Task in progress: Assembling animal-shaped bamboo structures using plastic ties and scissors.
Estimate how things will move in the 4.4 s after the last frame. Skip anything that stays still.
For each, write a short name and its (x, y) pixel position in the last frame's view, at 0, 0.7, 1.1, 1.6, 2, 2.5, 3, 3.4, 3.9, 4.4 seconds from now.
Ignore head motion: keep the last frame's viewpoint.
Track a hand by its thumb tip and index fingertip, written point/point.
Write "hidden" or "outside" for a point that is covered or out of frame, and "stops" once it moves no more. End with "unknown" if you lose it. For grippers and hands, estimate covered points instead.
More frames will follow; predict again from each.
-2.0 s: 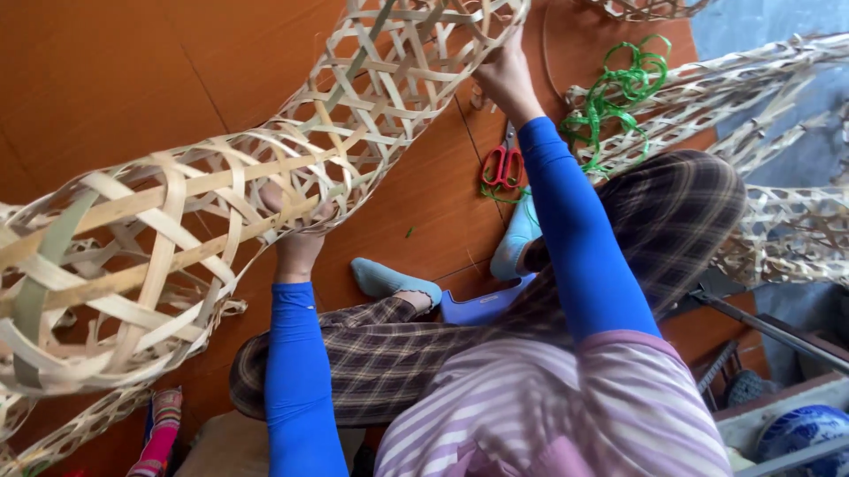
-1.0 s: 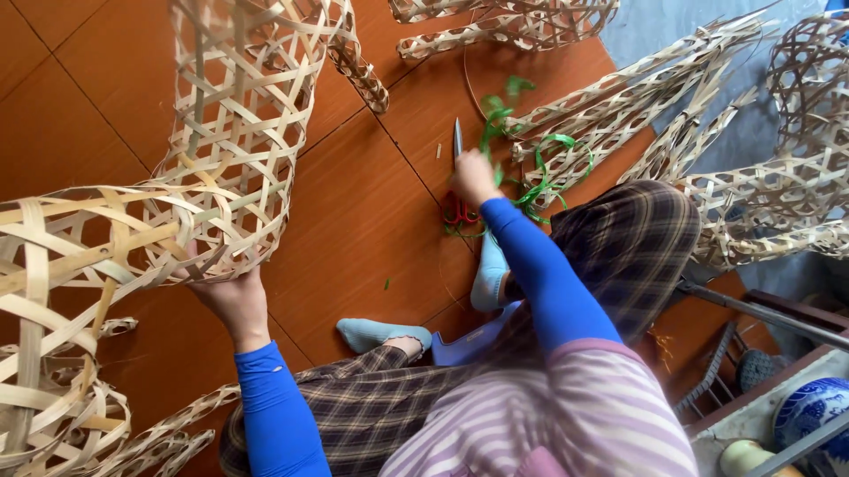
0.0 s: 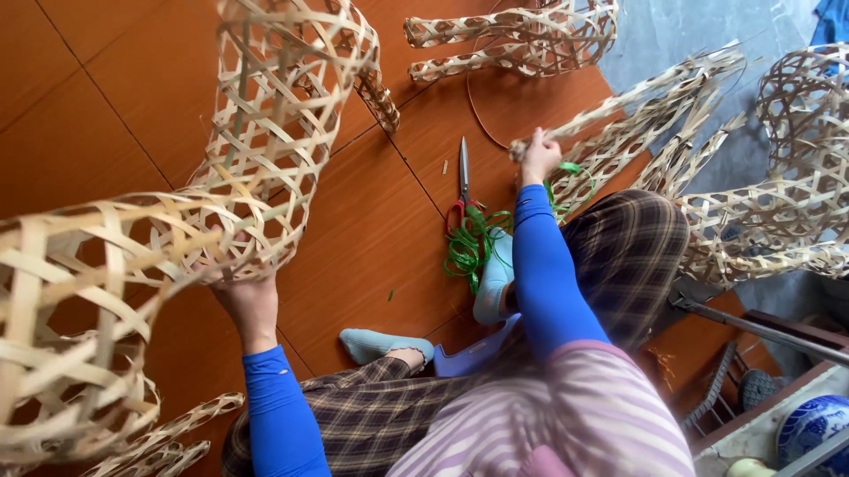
woven bamboo animal body: (259, 166) (203, 213) (192, 285) stops
woven bamboo leg tube: (610, 106) (360, 155) (134, 387) (146, 426) (172, 406) (204, 426) (241, 463) (235, 430) (233, 402) (248, 379)
left hand: (266, 254)/(219, 238) (207, 267)/(220, 247) (123, 313)/(148, 254) (147, 329)/(135, 271) (291, 284)/(259, 243) (309, 281)/(300, 236) (313, 270)/(328, 245) (311, 282)/(345, 283) (329, 283)/(332, 255) (351, 268)/(326, 250)
right hand: (533, 127)/(533, 144) (406, 262)/(412, 249) (382, 347)/(377, 332) (387, 369)/(364, 346) (310, 266)/(307, 258) (318, 274)/(305, 251) (327, 262)/(331, 248) (343, 278)/(326, 256) (331, 293)/(320, 264) (329, 257)/(329, 239)

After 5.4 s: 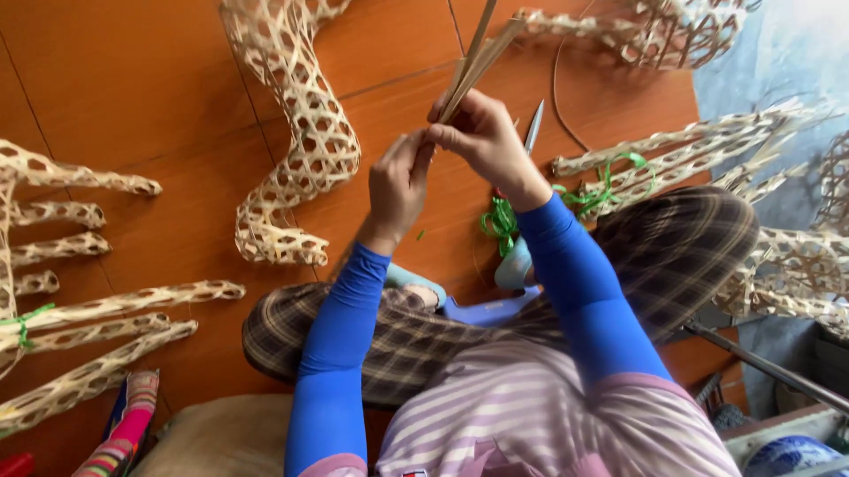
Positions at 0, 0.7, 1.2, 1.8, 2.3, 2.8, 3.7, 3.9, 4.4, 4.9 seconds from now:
woven bamboo leg tube: (418, 159) (366, 153) (364, 155) (394, 180) (253, 147) (279, 161) (336, 193) (325, 188) (324, 190) (306, 192)
bundle of green plastic ties: (499, 221) (499, 221) (474, 145) (304, 209) stops
single green plastic tie: hidden hidden hidden (437, 164) (354, 99) (363, 107) (384, 209) (389, 225) (389, 225) (381, 223)
left hand: (428, 141)/(430, 130) (389, 126)/(387, 117) (385, 125)/(384, 117) (412, 158)/(422, 149) (255, 120)/(275, 119) (287, 122)/(298, 121) (355, 162)/(374, 162) (355, 151)/(369, 160) (354, 152)/(350, 116) (343, 145)/(347, 130)
right hand: (432, 130)/(433, 116) (514, 165)/(523, 168) (530, 204)/(538, 198) (442, 169)/(437, 179) (591, 76)/(587, 95) (723, 55)/(712, 46) (372, 110)/(372, 113) (368, 142)/(361, 148) (367, 147)/(363, 149) (364, 161)/(355, 150)

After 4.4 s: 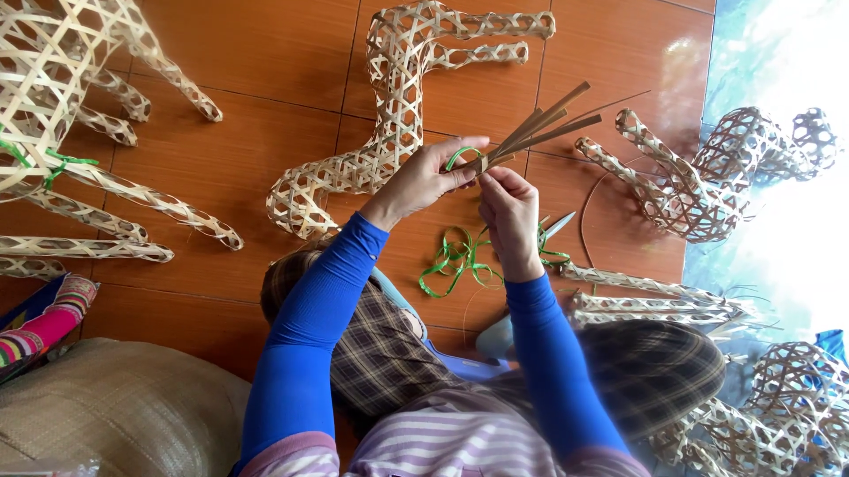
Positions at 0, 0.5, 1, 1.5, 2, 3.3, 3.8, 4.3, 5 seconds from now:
woven bamboo leg tube: (431, 188) (417, 181) (357, 213) (329, 169) (380, 186) (388, 204) (424, 234) (389, 210) (391, 274)
single green plastic tie: (467, 245) (463, 240) (473, 240) (475, 238) (556, 229) (491, 247) (505, 239) (474, 187) (467, 209)
left hand: (478, 173)/(490, 144) (472, 163)/(480, 153) (487, 190)/(488, 183) (472, 210)/(473, 204) (465, 183)/(479, 165) (476, 198)/(482, 201) (499, 228)/(497, 247) (469, 168)/(476, 172) (460, 203)/(464, 201)
right hand: (487, 175)/(483, 174) (480, 184)/(478, 172) (500, 176)/(498, 172) (532, 175)/(531, 174) (533, 230)/(525, 224) (499, 202)/(490, 204) (487, 195)/(488, 198) (483, 210)/(481, 203) (491, 216)/(486, 211)

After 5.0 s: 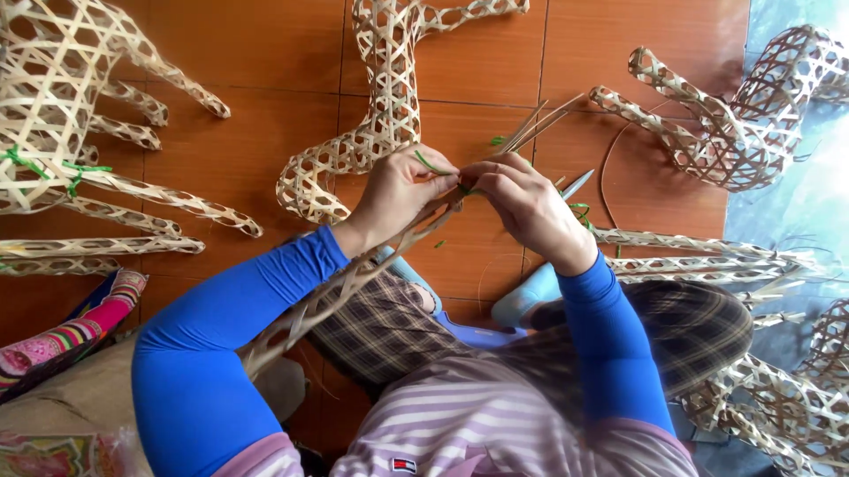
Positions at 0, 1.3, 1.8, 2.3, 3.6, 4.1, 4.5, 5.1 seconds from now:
woven bamboo leg tube: (385, 258) (438, 289) (429, 295) (429, 284) (435, 280) (435, 283) (437, 277) (388, 239)
single green plastic tie: (458, 183) (469, 218) (462, 234) (454, 223) (494, 218) (486, 215) (489, 203) (476, 188)
left hand: (452, 177)/(457, 174) (466, 227)/(471, 227) (452, 229)/(448, 225) (425, 215)/(423, 215) (457, 223)/(460, 215) (452, 214)/(444, 183) (452, 208)/(448, 210) (417, 168)/(433, 173)
right hand: (482, 189)/(475, 184) (473, 225)/(473, 217) (467, 226)/(463, 216) (483, 225)/(481, 224) (473, 215)/(466, 201) (461, 223)/(462, 217) (469, 203)/(465, 210) (544, 198)/(535, 205)

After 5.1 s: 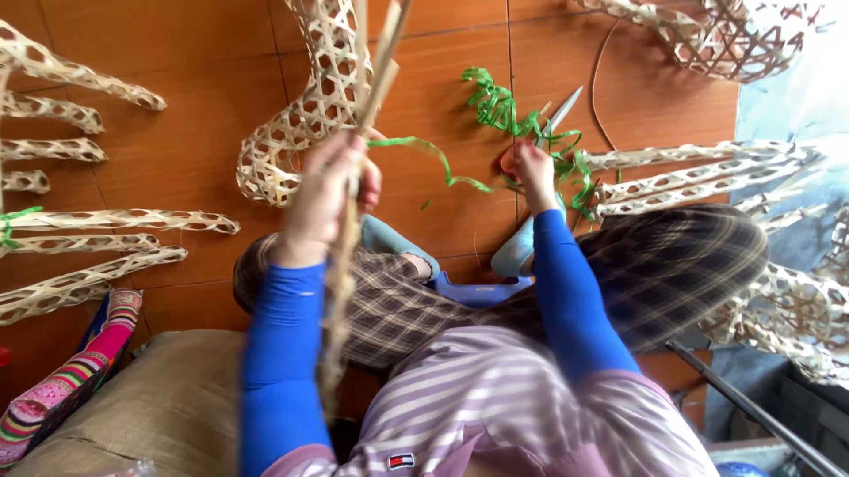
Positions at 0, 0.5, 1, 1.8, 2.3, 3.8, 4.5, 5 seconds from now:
woven bamboo animal body: (332, 80) (332, 80) (332, 80) (332, 80) (332, 80) (335, 63) outside outside
woven bamboo leg tube: (345, 225) (310, 83) (412, 144) (447, 182) (438, 180) (509, 110) (447, 157) (486, 166)
single green plastic tie: (431, 152) (430, 80) (448, 122) (458, 164) hidden (495, 231) stops
red-handled scissors: (541, 135) (527, 152) (537, 151) (461, 183) (457, 168) (547, 174) stops
left hand: (360, 142)/(380, 143) (406, 57)/(392, 26) (423, 120)/(419, 88) (471, 173)/(484, 152) (456, 152)/(460, 144) (357, 117)/(365, 127) (248, 7)/outside (313, 55)/(191, 1)
right hand: (522, 141)/(514, 150) (506, 180)/(535, 174) (529, 174)/(526, 153) (499, 214)/(448, 190) (490, 181)/(450, 181) (590, 98)/(574, 43) (456, 97)/(437, 41) (436, 137)/(432, 139)

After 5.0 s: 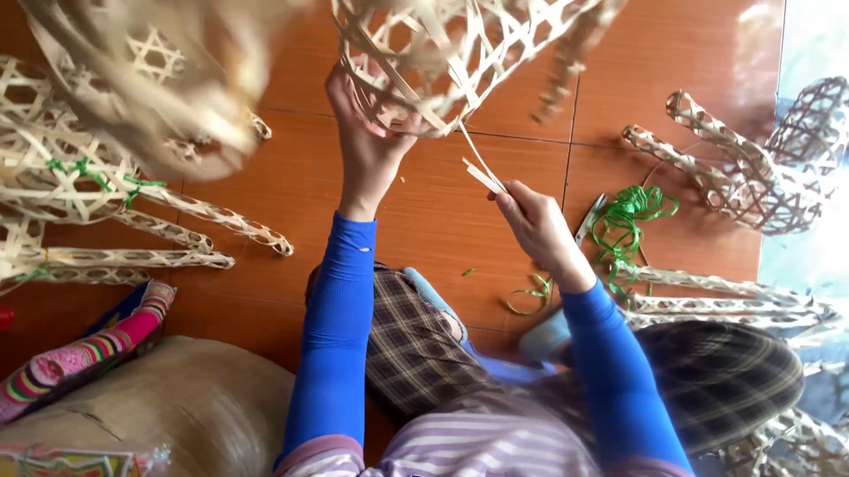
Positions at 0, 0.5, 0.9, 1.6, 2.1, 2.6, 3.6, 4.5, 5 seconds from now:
woven bamboo animal body: (431, 60) (502, 81) (490, 74) (492, 75) (491, 79) (490, 78) (451, 143) (473, 114) (478, 136)
woven bamboo leg tube: (537, 228) (591, 260) (537, 197) (523, 188) (512, 163) (518, 147) (505, 182) (476, 197) (465, 212)
left hand: (424, 112)/(352, 59) (482, 155)/(449, 112) (470, 145)/(413, 93) (468, 148)/(417, 94) (465, 149)/(422, 103) (459, 146)/(422, 108) (467, 169)/(432, 127) (415, 134)/(413, 129) (457, 175)/(434, 173)
right hand: (500, 195)/(494, 197) (506, 159)/(518, 160) (508, 171)/(521, 164) (503, 155)/(520, 145) (498, 156)/(505, 157) (499, 169)/(509, 158) (514, 136)/(519, 110) (460, 215)/(477, 201) (457, 223)/(472, 210)

